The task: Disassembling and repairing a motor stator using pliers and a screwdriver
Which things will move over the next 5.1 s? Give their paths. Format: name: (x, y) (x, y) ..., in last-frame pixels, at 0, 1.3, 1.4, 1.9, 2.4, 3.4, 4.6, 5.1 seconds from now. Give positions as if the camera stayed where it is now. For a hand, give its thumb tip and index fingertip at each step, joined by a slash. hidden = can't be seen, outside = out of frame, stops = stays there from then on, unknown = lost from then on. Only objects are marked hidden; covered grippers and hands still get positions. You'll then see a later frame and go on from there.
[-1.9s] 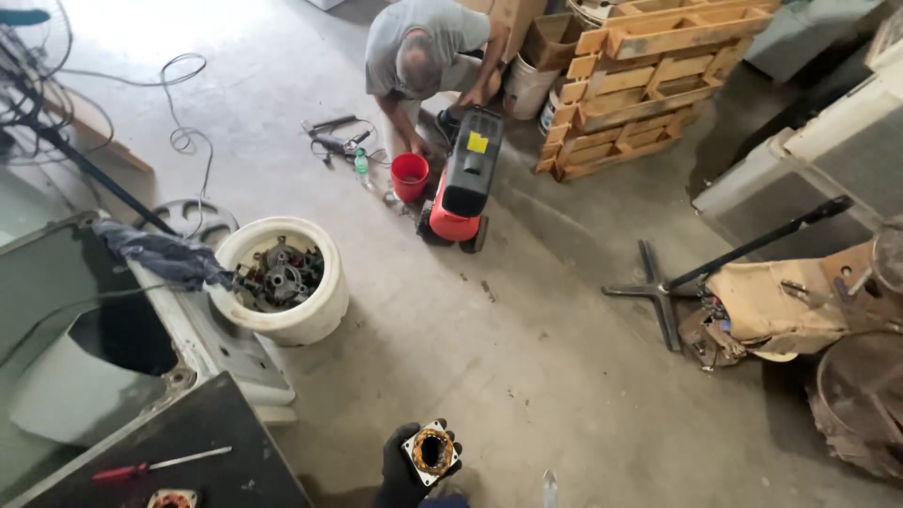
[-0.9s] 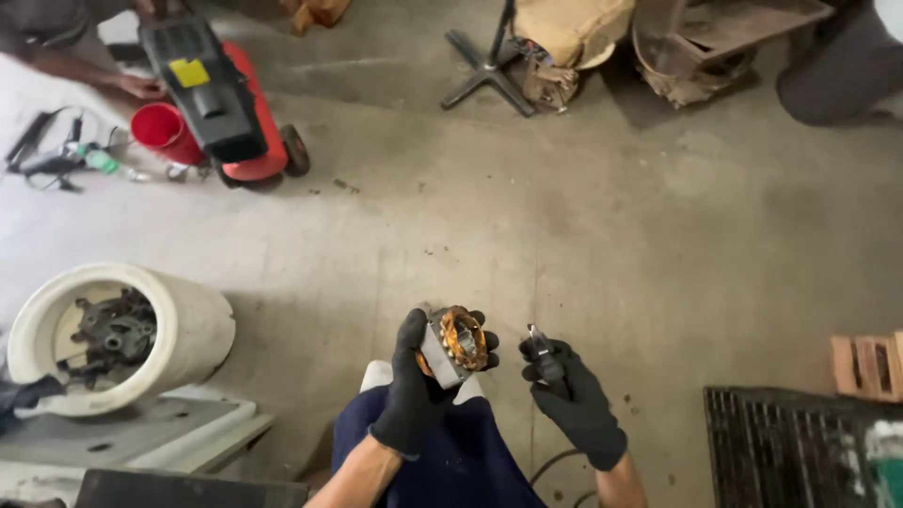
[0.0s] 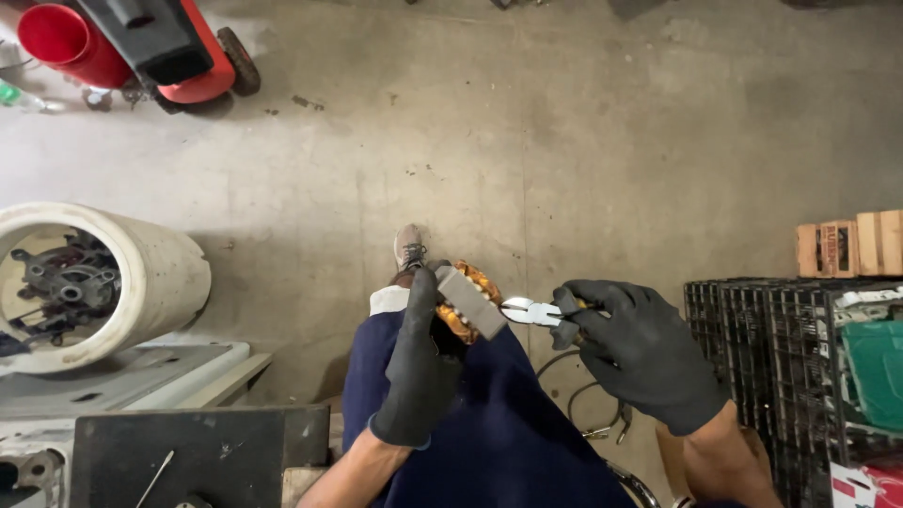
square metal motor stator with copper windings: (470, 302) (476, 315) (467, 310) (453, 308) (447, 312) (428, 318) (433, 320) (425, 315)
cutting pliers with black and yellow handles: (562, 315) (552, 289) (557, 293) (534, 363) (516, 372) (529, 370) (529, 367) (508, 360)
left hand: (421, 275)/(443, 262) (452, 319)/(461, 285) (432, 306)/(455, 283) (411, 281)/(440, 269) (440, 295)/(446, 281) (409, 314)/(441, 308) (406, 312)/(442, 276) (397, 302)/(428, 265)
right hand: (588, 336)/(562, 311) (525, 324)/(520, 305) (538, 334)/(528, 318) (546, 407)/(535, 360) (540, 413)/(517, 383) (583, 395)/(568, 391) (573, 382)/(538, 379) (530, 390)/(508, 400)

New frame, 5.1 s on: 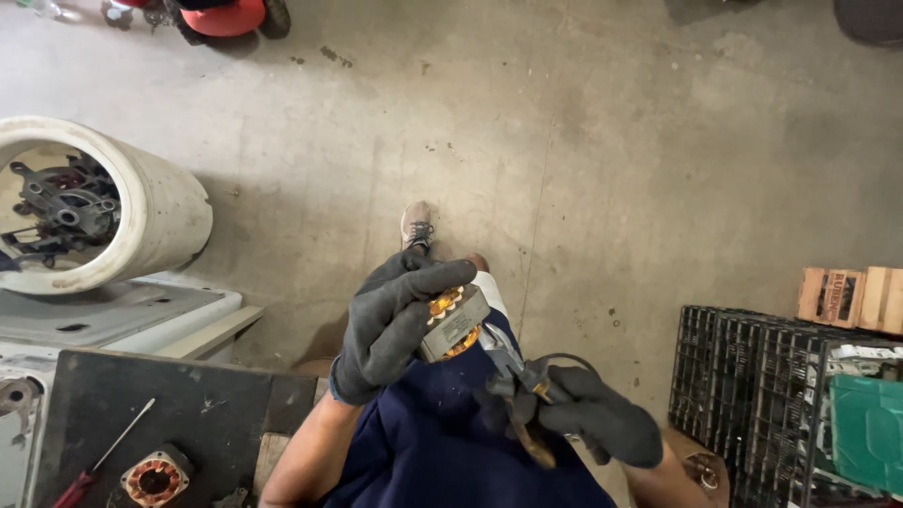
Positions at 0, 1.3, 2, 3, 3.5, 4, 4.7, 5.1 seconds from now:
square metal motor stator with copper windings: (453, 323) (453, 315) (449, 316) (461, 247) (443, 150) (473, 180) (476, 472) outside
cutting pliers with black and yellow handles: (525, 378) (550, 324) (545, 322) (531, 258) (525, 147) (556, 118) (477, 297) (374, 388)
left hand: (426, 305)/(464, 269) (416, 277)/(454, 257) (423, 283)/(461, 263) (445, 215)/(459, 203) (428, 108)/(434, 109) (483, 165)/(447, 143) outside/(436, 480) outside
right hand: (544, 414)/(518, 419) (559, 336)/(544, 309) (579, 333)/(541, 310) (516, 269)/(527, 256) (506, 168)/(502, 161) (573, 145)/(510, 133) (532, 309)/(485, 289) (408, 373)/(400, 374)

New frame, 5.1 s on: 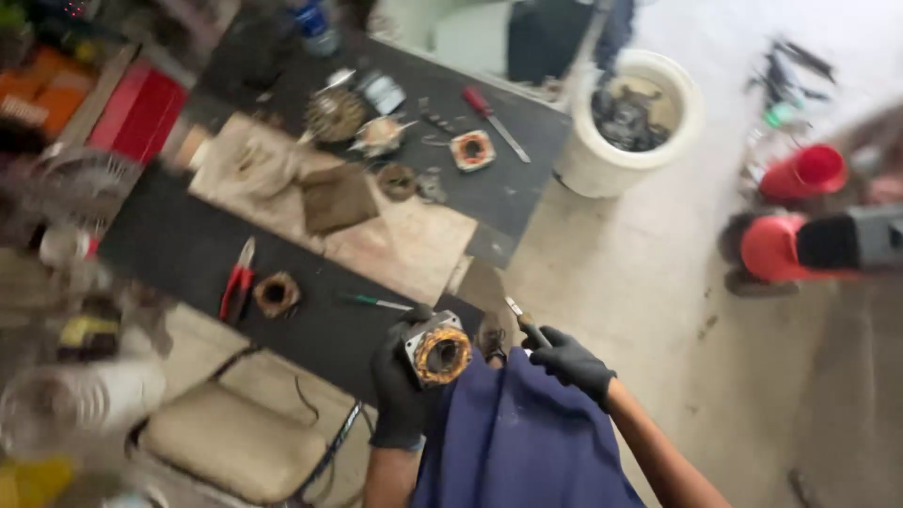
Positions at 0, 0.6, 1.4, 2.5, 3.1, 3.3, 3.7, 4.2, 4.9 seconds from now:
square metal motor stator with copper windings: (437, 350) (382, 394) (413, 341) (486, 312) (629, 298) (644, 310) (646, 322) (639, 326) (609, 322)
cutting pliers with black and yellow handles: (531, 329) (421, 245) stops
red-handled flathead screwdriver: (495, 124) (495, 124) (495, 124) (654, 246) (785, 316) (788, 317) (774, 326) (764, 324) (714, 323)
left hand: (404, 329)/(424, 315) (342, 401)/(348, 383) (368, 340)/(381, 320) (442, 278)/(464, 274) (578, 250)/(621, 262) (602, 252)/(645, 267) (619, 257)/(654, 282) (622, 286)/(622, 273) (579, 272)/(599, 270)
right hand: (532, 358)/(522, 347) (426, 256)/(419, 233) (521, 126)/(530, 123) (654, 291)/(649, 257) (833, 337)/(813, 305) (845, 335)/(819, 303) (825, 334)/(801, 313) (809, 341)/(779, 314) (747, 340)/(735, 315)

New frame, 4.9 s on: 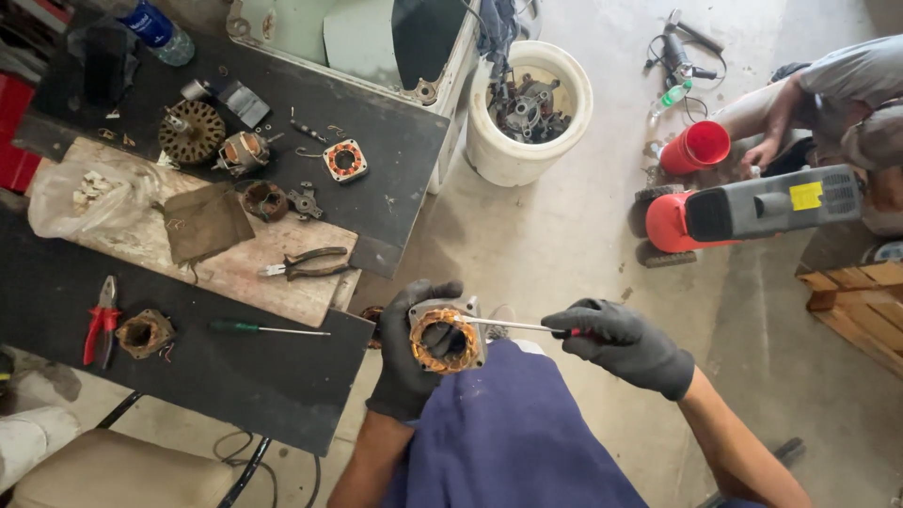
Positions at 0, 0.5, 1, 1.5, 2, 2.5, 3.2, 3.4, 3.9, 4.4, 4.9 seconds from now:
square metal motor stator with copper windings: (447, 336) (420, 329) (418, 333) (421, 336) (425, 335) (412, 337) (422, 339) (422, 341) (419, 339) (421, 336) (421, 330)
red-handled flathead screwdriver: (539, 327) (547, 346) (537, 357) (539, 361) (525, 351) (533, 363) (541, 355) (541, 354) (530, 355) (526, 344) (519, 344)
left hand: (413, 291)/(439, 284) (361, 307)/(388, 288) (358, 333)/(394, 310) (378, 342)/(403, 319) (385, 338)/(405, 318) (357, 323)/(385, 309) (370, 319)/(394, 305) (372, 316)/(402, 305) (368, 321)/(397, 304) (375, 317)/(407, 303) (378, 314)/(399, 296)
right hand: (560, 343)/(549, 321) (585, 373)/(563, 344) (568, 386)/(549, 360) (567, 398)/(551, 369) (548, 385)/(535, 354) (555, 391)/(545, 367) (566, 379)/(554, 355) (568, 380)/(554, 355) (552, 382)/(539, 356) (541, 368)/(536, 348) (538, 365)/(527, 347)

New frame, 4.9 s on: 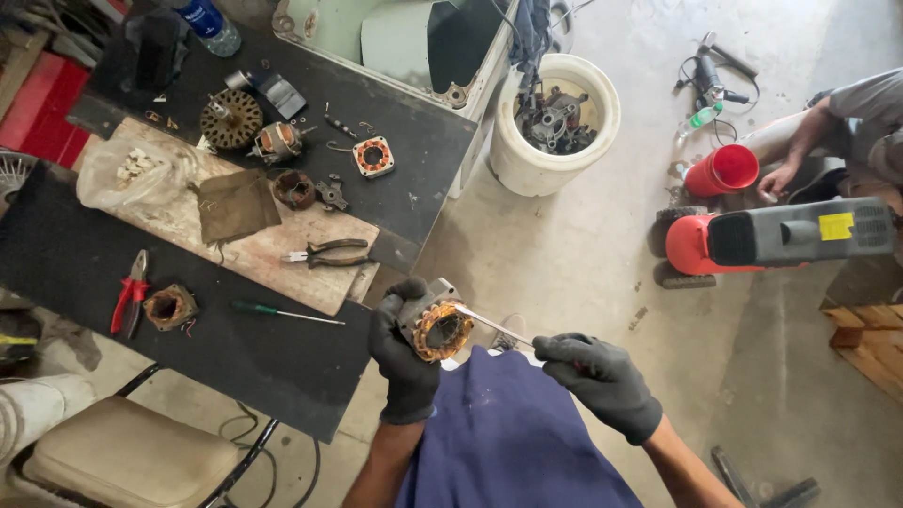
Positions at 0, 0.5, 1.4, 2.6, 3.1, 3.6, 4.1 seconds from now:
square metal motor stator with copper windings: (436, 322) (433, 329) (431, 319) (440, 303) stops
red-handled flathead screwdriver: (532, 343) (543, 352) (540, 346) (528, 341) (514, 340) stops
left hand: (396, 303)/(417, 286) (387, 302)/(413, 289) (381, 300)/(404, 282) (383, 300)/(404, 273) (381, 298)/(405, 271) (379, 310)/(398, 281) (377, 307)/(399, 278)
right hand: (548, 366)/(539, 347) (562, 380)/(555, 355) (569, 381)/(553, 349) (549, 375)/(533, 340) (530, 377)/(524, 338) stops

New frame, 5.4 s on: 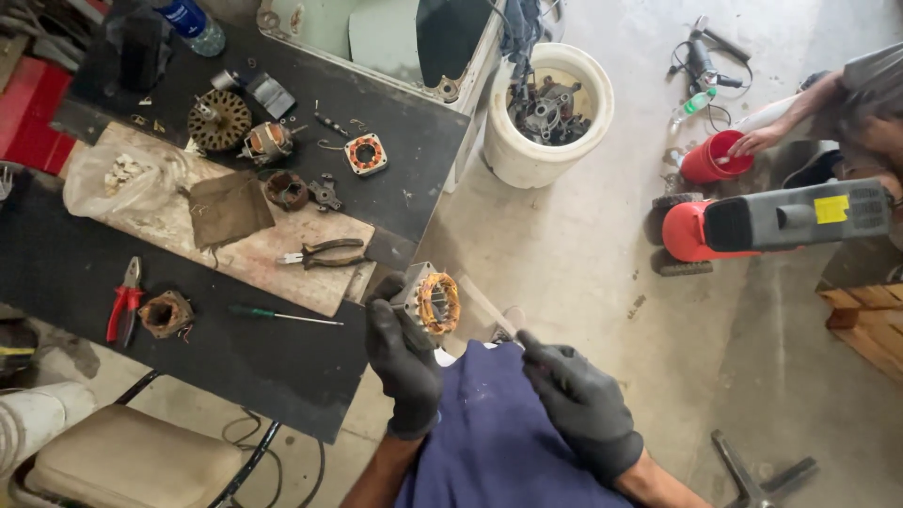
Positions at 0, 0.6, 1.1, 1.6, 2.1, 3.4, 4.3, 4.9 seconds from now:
square metal motor stator with copper windings: (429, 302) (468, 343) (486, 328) (511, 324) (519, 317) (478, 312) (464, 301) (454, 292)
red-handled flathead screwdriver: (514, 333) (516, 297) (535, 299) (545, 300) (567, 299) (607, 344) (556, 366) (519, 352)
left hand: (377, 306)/(399, 280) (433, 306)/(459, 297) (455, 291)/(480, 290) (517, 339)/(513, 292) (447, 286)/(448, 277) (439, 272)/(467, 269) (427, 269)/(454, 261) (426, 269)/(454, 257)
right hand: (529, 372)/(523, 337) (518, 338)/(502, 308) (511, 356)/(517, 308) (507, 334)/(512, 293) (531, 339)/(535, 288) (614, 377)/(603, 325) (584, 393)/(565, 364) (536, 376)/(521, 352)

